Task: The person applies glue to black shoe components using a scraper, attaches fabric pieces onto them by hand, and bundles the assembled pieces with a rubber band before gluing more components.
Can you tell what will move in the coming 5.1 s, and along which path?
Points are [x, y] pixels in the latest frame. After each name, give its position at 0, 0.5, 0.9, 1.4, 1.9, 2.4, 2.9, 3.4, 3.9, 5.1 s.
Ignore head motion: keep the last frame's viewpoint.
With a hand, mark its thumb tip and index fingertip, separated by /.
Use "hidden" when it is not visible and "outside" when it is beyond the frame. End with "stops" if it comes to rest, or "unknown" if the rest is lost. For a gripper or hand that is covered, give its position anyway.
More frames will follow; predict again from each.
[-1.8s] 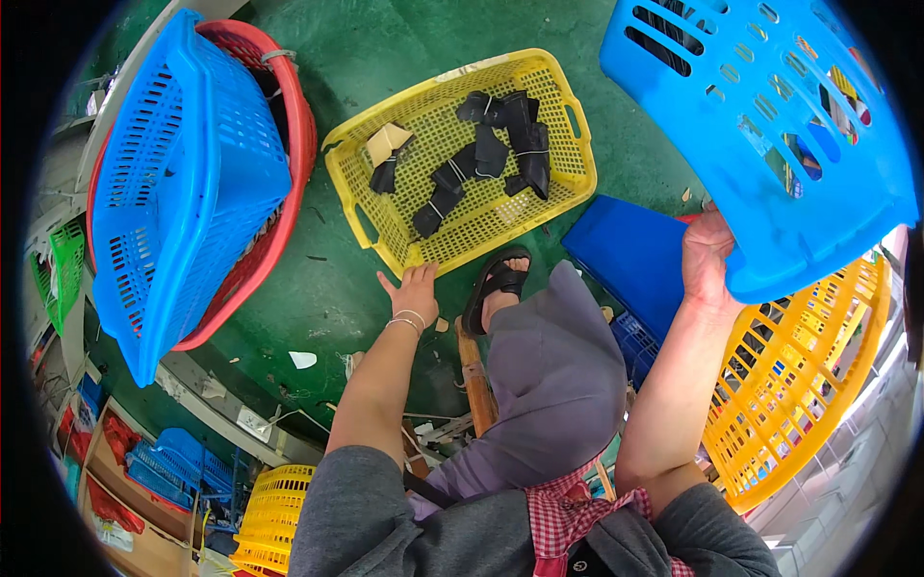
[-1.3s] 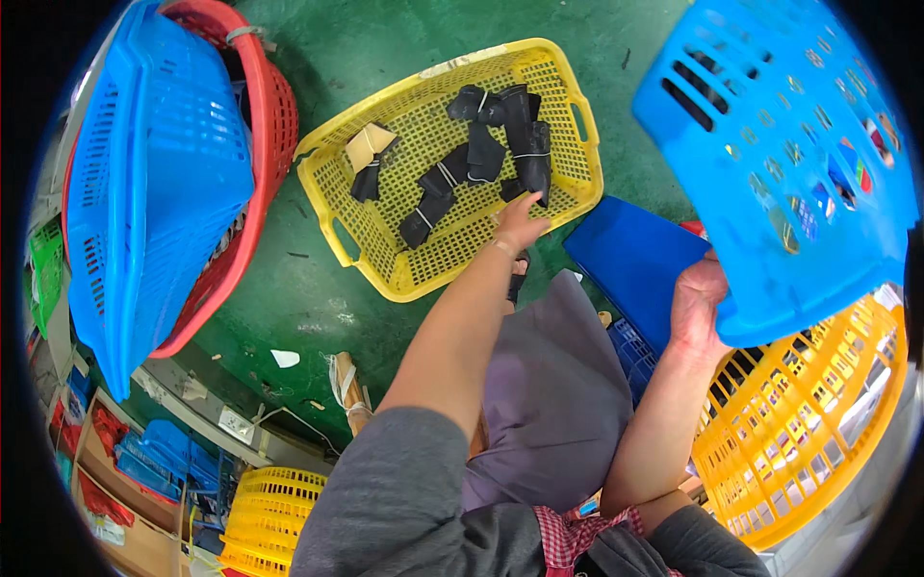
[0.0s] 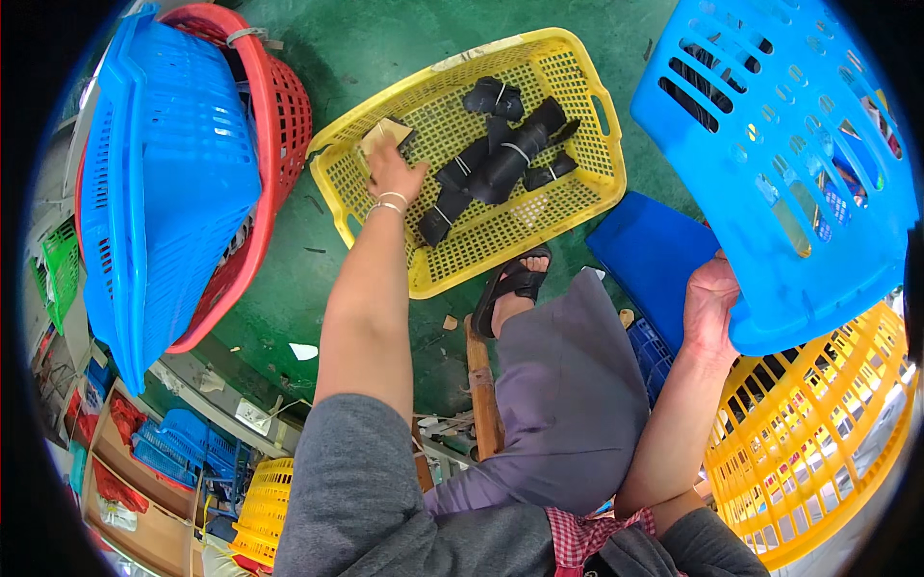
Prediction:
light blue plastic basket: [787, 166] [616, 90] [542, 186] stops
yellow rectangular basket: [469, 162] [427, 185] [414, 294] hidden hidden hidden hidden hidden hidden hidden
red plastic bag: hidden hidden hidden [657, 536] [657, 536] [657, 536] [657, 536] [657, 536] [657, 536] [680, 539]
left hand: [426, 162]/[391, 137] [468, 323]/[447, 288] [388, 365]/[375, 344] [505, 344]/[510, 327] [575, 534]/[575, 538] outside [567, 541]/[566, 544] outside outside [633, 545]/[646, 546]
right hand: [779, 271]/[782, 258] [649, 272]/[642, 233] [522, 383]/[529, 354] outside/[596, 561] outside [425, 574]/[427, 568] [364, 570]/[365, 571] [359, 496]/[342, 496] [355, 492]/[338, 493] outside

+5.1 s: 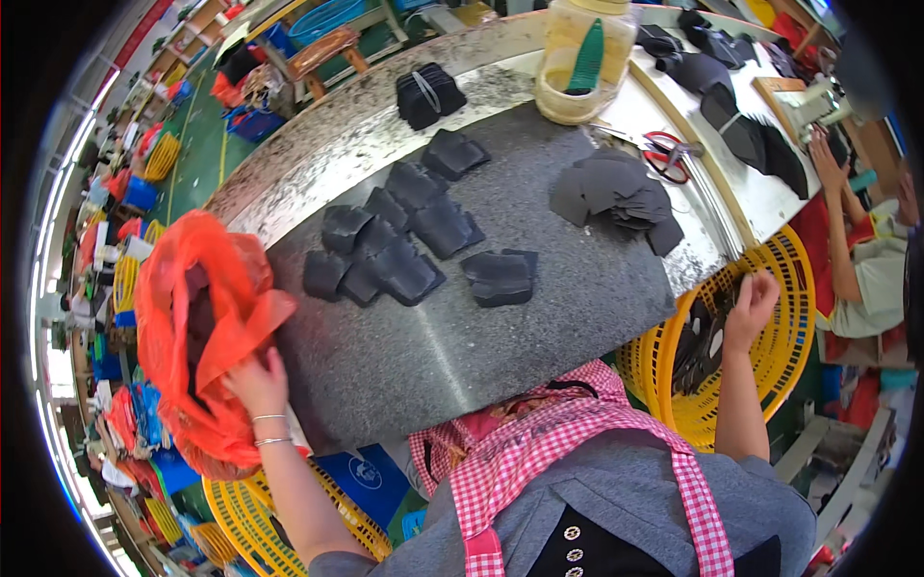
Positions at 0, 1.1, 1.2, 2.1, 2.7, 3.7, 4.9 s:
red plastic bag: [206, 339] [161, 341] [157, 352] [150, 346] [154, 348] [192, 329] [218, 340]
banded stack of black shoe components: [429, 95] hidden hidden [447, 101] stops
black shoe component: [500, 277] [500, 277] [500, 277] [500, 277] [500, 277] [500, 277] [522, 299]
left hand: [272, 351]/[248, 339] [163, 364]/[166, 377] [158, 366]/[160, 378] [119, 352]/[119, 362] [112, 342]/[111, 352] [235, 348]/[228, 347] [497, 342]/[502, 315]

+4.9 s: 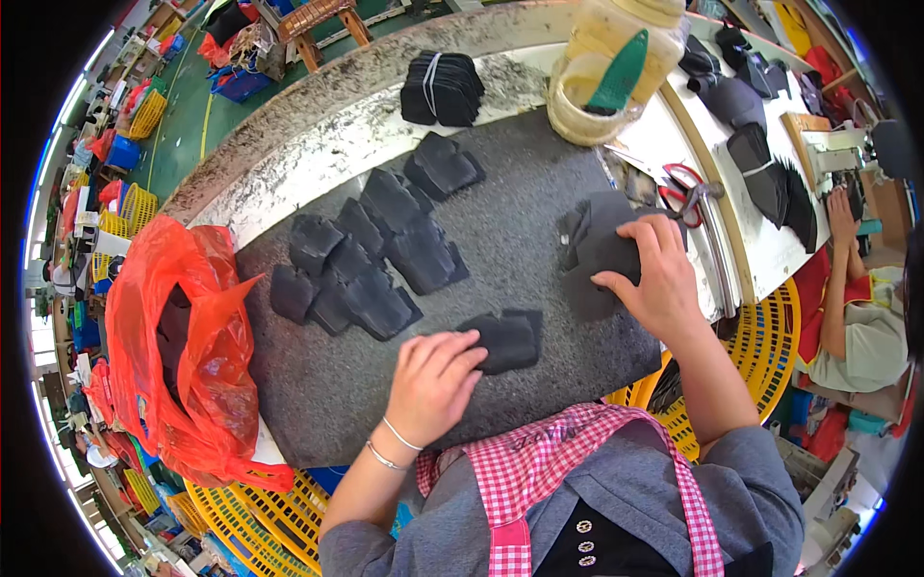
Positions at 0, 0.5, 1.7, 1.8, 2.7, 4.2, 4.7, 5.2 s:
black shoe component: [424, 255] [424, 255] [424, 255] [424, 255] [424, 255] [424, 255] [433, 262] [512, 352]
gray notched fabric piece: hidden [595, 288] [504, 345] [503, 346] [502, 337] [500, 342] [500, 342] hidden
left hand: [472, 380]/[480, 356] [473, 384]/[481, 359] [483, 343]/[468, 355] [484, 342]/[468, 354] [335, 434]/[317, 434] [397, 359]/[404, 347] [417, 267]/[434, 233] [494, 354]/[510, 309]
right hand: [606, 277]/[626, 235] [611, 282]/[621, 270] [525, 341]/[534, 319] [526, 340]/[535, 320] [489, 317]/[494, 310] [616, 287]/[635, 265] [579, 300]/[589, 271] [588, 302]/[588, 284]

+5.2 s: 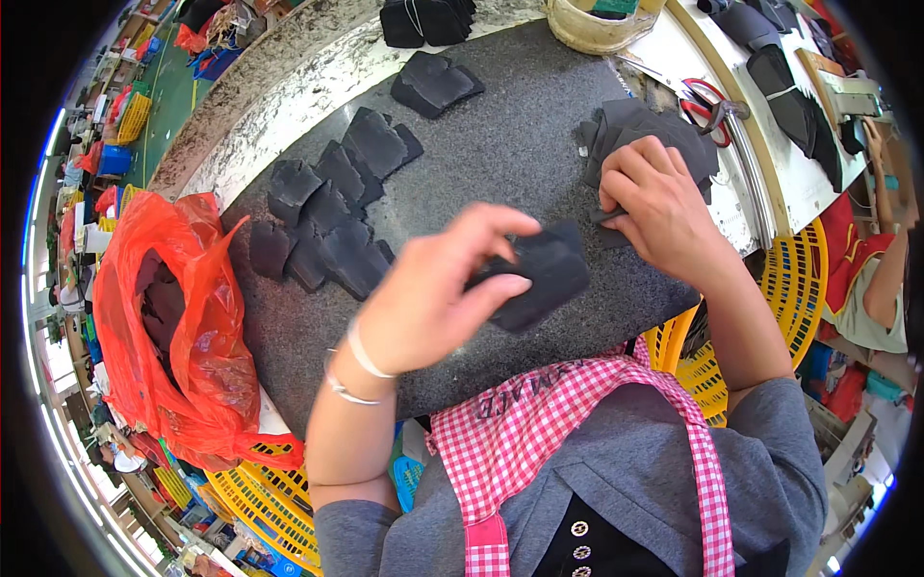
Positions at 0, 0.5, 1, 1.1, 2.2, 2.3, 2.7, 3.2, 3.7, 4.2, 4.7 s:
black shoe component: [531, 277] [510, 265] [510, 265] [510, 265] hidden hidden hidden hidden hidden hidden hidden
black shoe component: [354, 257] [354, 257] [354, 257] [354, 257] [525, 269] [524, 268] stops
gray notched fabric piece: [618, 225] [546, 305] [518, 270] [518, 270] hidden hidden hidden hidden hidden hidden hidden
gray notched fabric piece: hidden hidden hidden hidden hidden hidden hidden [640, 143] [593, 252] [661, 255] [529, 279]
left hand: [510, 281]/[525, 225] [531, 316]/[520, 298] [496, 265]/[480, 274] [497, 266]/[481, 272] [523, 291]/[511, 245] [508, 278]/[500, 239] [483, 266]/[464, 224] [470, 257]/[456, 219] [556, 290]/[539, 220] [583, 219]/[612, 186] [505, 285]/[496, 312]
right hand: [614, 222]/[614, 199] [548, 316]/[530, 231] [542, 258]/[547, 228] [540, 256]/[544, 228] [648, 166]/[637, 135] [652, 162]/[639, 130] [652, 158]/[642, 123] [648, 163]/[646, 144] [607, 266]/[596, 236] [650, 241]/[659, 225] [548, 268]/[558, 231]

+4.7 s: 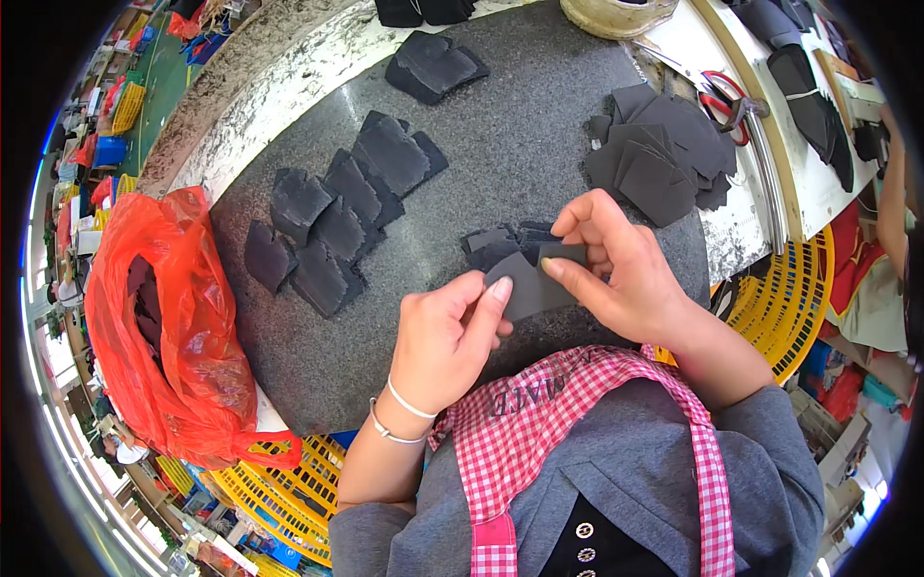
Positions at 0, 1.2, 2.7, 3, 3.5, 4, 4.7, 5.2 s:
black shoe component: [269, 255] [336, 274] [529, 253] [529, 253] hidden hidden hidden hidden
black shoe component: [299, 202] [299, 202] [299, 202] [299, 202] [325, 140] [332, 238] [559, 271] [523, 254]
gray notched fabric piece: hidden [647, 182] [545, 272] [542, 270] [544, 268] [544, 268] hidden hidden
gray notched fabric piece: hidden hidden hidden hidden hidden [638, 182] [642, 207] [550, 290]
left hand: [508, 288]/[499, 315] [333, 280]/[311, 260] [524, 274]/[497, 295] [516, 265]/[474, 281] [292, 156]/[324, 98] [316, 234]/[293, 217] [540, 240]/[573, 211] [527, 305]/[513, 330]
right hand: [555, 270]/[567, 230] [660, 195]/[675, 179] [570, 265]/[582, 235] [580, 259]/[589, 228] [639, 183]/[644, 156] [642, 194]/[641, 181] [656, 211]/[653, 190] [578, 272]/[579, 226]

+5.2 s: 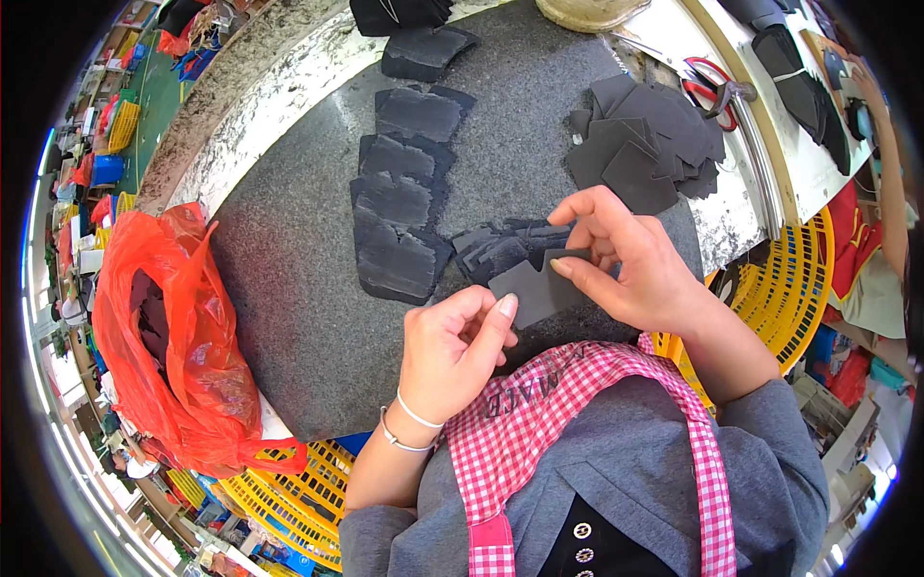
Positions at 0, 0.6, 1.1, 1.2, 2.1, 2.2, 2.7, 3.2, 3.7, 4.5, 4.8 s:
black shoe component: [397, 263] [397, 263] [401, 278] [403, 282] [528, 272] [528, 272] [528, 272] [528, 272] [528, 272] hidden hidden
black shoe component: [393, 201] [393, 201] [393, 201] [393, 201] [393, 201] [393, 201] [393, 201] [378, 235] [392, 239] [536, 266] [508, 245]
gray notched fabric piece: [539, 288] [526, 278] [527, 270] [527, 270] hidden hidden hidden hidden hidden hidden hidden
gray notched fabric piece: hidden hidden [624, 177] [625, 209] [549, 298] [527, 275] [532, 263] [533, 261] [533, 261] hidden hidden
gray notched fabric piece: hidden hidden hidden hidden hidden hidden hidden [608, 163] [601, 175] [635, 178] [551, 284]
left hand: [515, 305]/[503, 330] [488, 292]/[461, 308] [376, 271]/[360, 254] [377, 276]/[359, 267] [525, 304]/[514, 295] [508, 276]/[500, 285] [513, 261]/[488, 286] [361, 249]/[340, 220] [383, 250]/[350, 234] [508, 263]/[516, 213] [530, 299]/[509, 303]
right hand: [565, 269]/[562, 223] [559, 249]/[578, 222] [635, 200]/[633, 172] [637, 212]/[626, 190] [556, 306]/[540, 236] [558, 270]/[551, 214] [559, 251]/[570, 220] [619, 169]/[644, 146] [618, 183]/[621, 164] [634, 197]/[627, 171] [568, 293]/[549, 246]

